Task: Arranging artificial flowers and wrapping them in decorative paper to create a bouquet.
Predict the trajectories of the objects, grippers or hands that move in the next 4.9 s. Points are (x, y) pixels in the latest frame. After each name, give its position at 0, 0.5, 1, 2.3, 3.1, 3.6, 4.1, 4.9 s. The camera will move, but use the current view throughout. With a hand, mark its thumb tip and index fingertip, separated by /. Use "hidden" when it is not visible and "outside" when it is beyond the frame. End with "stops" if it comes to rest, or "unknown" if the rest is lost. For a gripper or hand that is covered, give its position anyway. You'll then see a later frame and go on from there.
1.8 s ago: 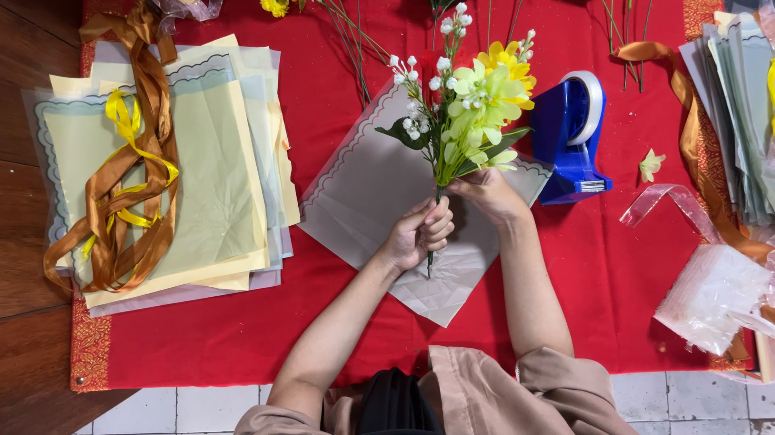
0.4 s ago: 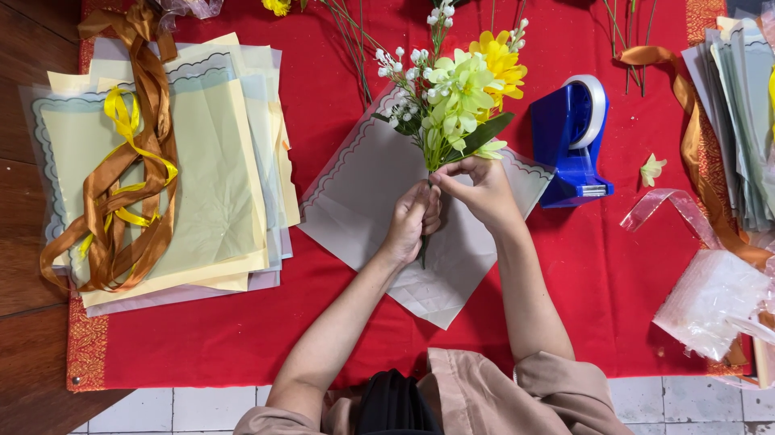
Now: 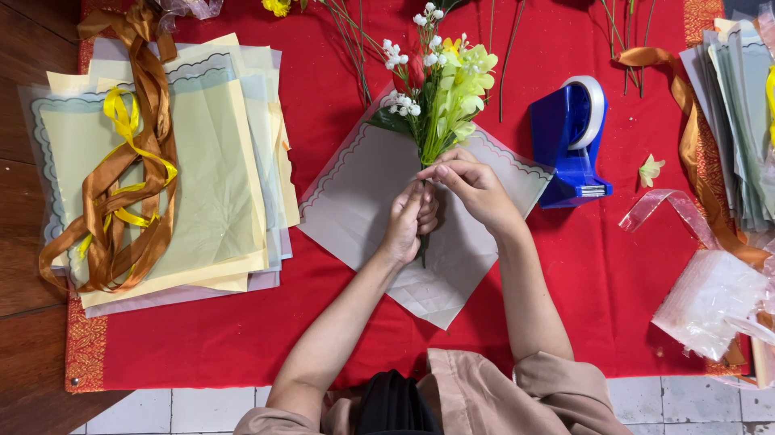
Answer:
bunch of artificial flowers: (438, 109) (452, 119) (461, 122) (395, 105) (398, 104) (420, 111) (433, 112) (446, 111)
left hand: (419, 181)/(425, 199) (426, 191)/(423, 210) (431, 198)/(424, 214) (391, 170)/(389, 182) (393, 170)/(394, 183) (426, 184)/(434, 165) (427, 181)/(440, 203) (438, 194)/(443, 208)
right hand: (437, 167)/(423, 175) (436, 184)/(420, 160) (442, 185)/(427, 178) (498, 322)/(481, 328) (439, 294)/(420, 286) (443, 176)/(442, 157) (431, 172)/(431, 160) (444, 170)/(434, 175)

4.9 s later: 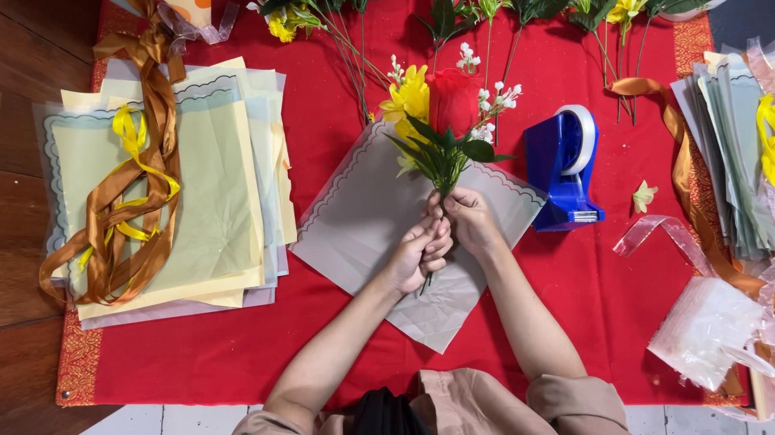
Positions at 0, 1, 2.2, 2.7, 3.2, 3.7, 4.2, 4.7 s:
bunch of artificial flowers: (446, 139) (467, 151) (443, 145) (448, 142) (445, 143) stops
left hand: (438, 218)/(442, 232) (440, 225)/(437, 244) (428, 219)/(413, 237) (443, 219)/(445, 236) (439, 216)/(446, 232) (433, 216)/(438, 235) (437, 218)/(442, 236) (437, 217)/(444, 234)
right hand: (444, 194)/(434, 199) (446, 206)/(445, 216) (438, 201)/(434, 206) (452, 196)/(443, 206) (448, 190)/(441, 203) (443, 200)/(434, 198) stops

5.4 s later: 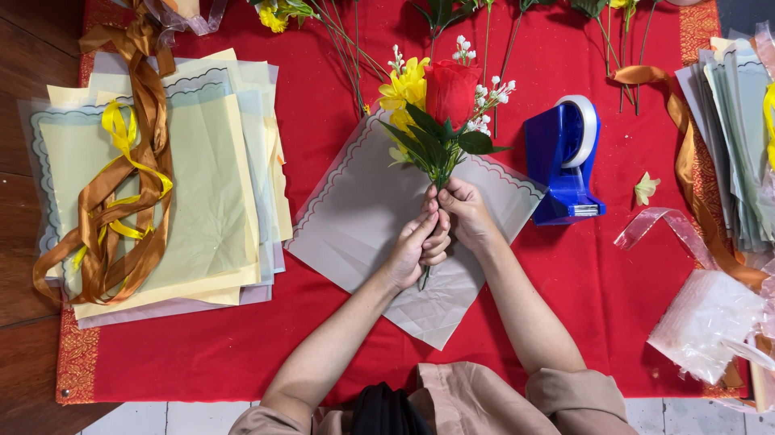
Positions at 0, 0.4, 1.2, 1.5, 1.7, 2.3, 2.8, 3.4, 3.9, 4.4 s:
bunch of artificial flowers: (441, 138) (438, 132) (459, 137) (475, 133) (429, 138) (438, 141) (440, 129) (410, 136) (450, 122) (493, 132)
translucent grey wrapping sheet with scalloped border: (413, 221) (413, 221) (421, 205) (421, 202) stops
left hand: (435, 211)/(445, 225) (438, 211)/(451, 214) (415, 199)/(421, 176) (416, 198)/(421, 176) (419, 196)/(415, 175) (424, 201)/(422, 198) (455, 228)/(439, 227) (451, 223)/(447, 211) (437, 215)/(438, 212) (435, 213)/(442, 214)
right hand: (440, 189)/(435, 190) (438, 188)/(426, 184) (454, 196)/(444, 189) (464, 186)/(453, 181) (436, 201)/(433, 192) (436, 193)/(446, 196) (443, 189)/(469, 180) (443, 197)/(458, 183) (444, 194)/(459, 182) (460, 187)/(460, 181)

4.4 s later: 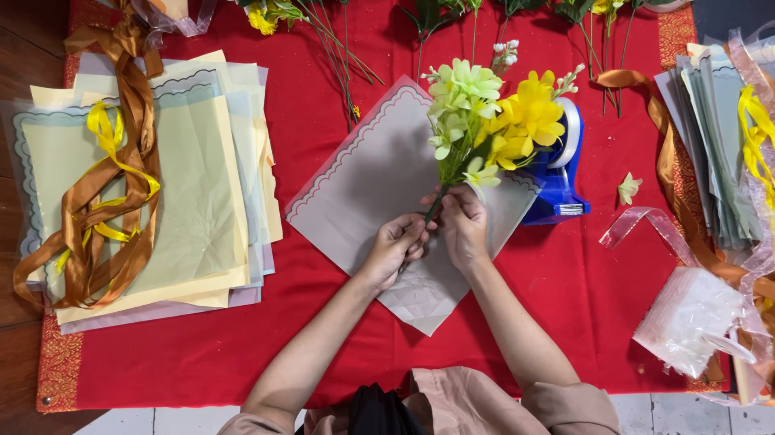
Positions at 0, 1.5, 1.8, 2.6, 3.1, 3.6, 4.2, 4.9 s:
bunch of artificial flowers: (478, 143) (458, 147) (454, 152) (426, 148) (475, 133) (413, 163) (416, 154) (418, 150)
left hand: (423, 222)/(430, 223) (441, 238)/(444, 229) (449, 248)/(450, 239) (451, 243)/(444, 242) (412, 229)/(413, 201) (411, 220)/(411, 196) (417, 226)/(420, 219) (430, 238)/(425, 225)
right hand: (447, 196)/(447, 191) (447, 203)/(431, 207) (453, 212)/(430, 215) (425, 212)/(430, 203) (471, 197)/(474, 189) (420, 215)/(428, 206) (419, 207)/(430, 203) (424, 196)/(444, 187)

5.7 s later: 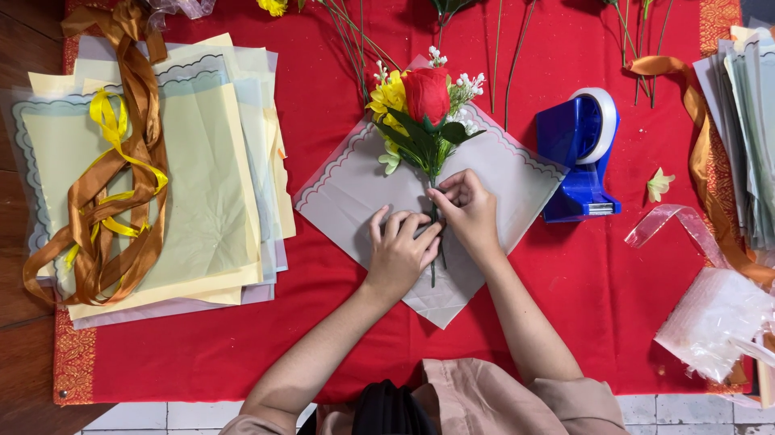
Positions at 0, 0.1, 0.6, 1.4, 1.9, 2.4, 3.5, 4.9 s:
left hand: (436, 236)/(437, 226) (435, 235)/(437, 226) (437, 235)/(436, 226) (436, 235)/(434, 226) (433, 230)/(431, 242) (436, 237)/(434, 242) (432, 244)/(432, 233) (430, 249)/(432, 233)
right hand: (430, 192)/(444, 187) (431, 192)/(444, 185) (431, 192)/(440, 190) (434, 207)/(440, 206) (435, 203)/(439, 204) (432, 203)/(440, 204) (427, 205)/(437, 204) (592, 190)/(600, 192)

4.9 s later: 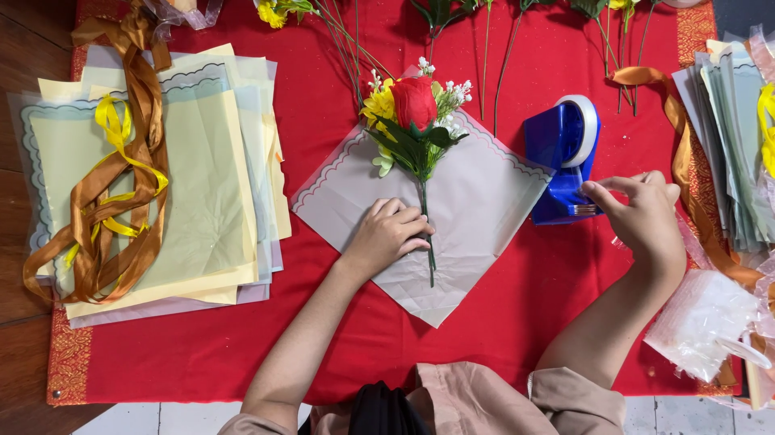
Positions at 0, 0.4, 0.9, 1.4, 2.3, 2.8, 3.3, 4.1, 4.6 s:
small piece of clear tape: hidden hidden hidden (584, 203) (584, 236) (598, 235) (481, 206) (429, 204) (429, 203)
left hand: (428, 246)/(429, 230) (427, 245)/(428, 228) (426, 244)/(428, 229) (427, 245)/(429, 229) (425, 246)/(428, 230) (424, 246)/(426, 230) (422, 246)/(427, 226) (432, 246)/(431, 247) (431, 246)/(432, 250)
right hand: (584, 188)/(592, 191) (582, 194)/(583, 196) (578, 191)/(582, 194) (593, 200)/(594, 204) (586, 231)/(597, 228) (599, 234)/(611, 236) (501, 200)/(497, 195) (426, 205)/(432, 184) (426, 206)/(432, 182)

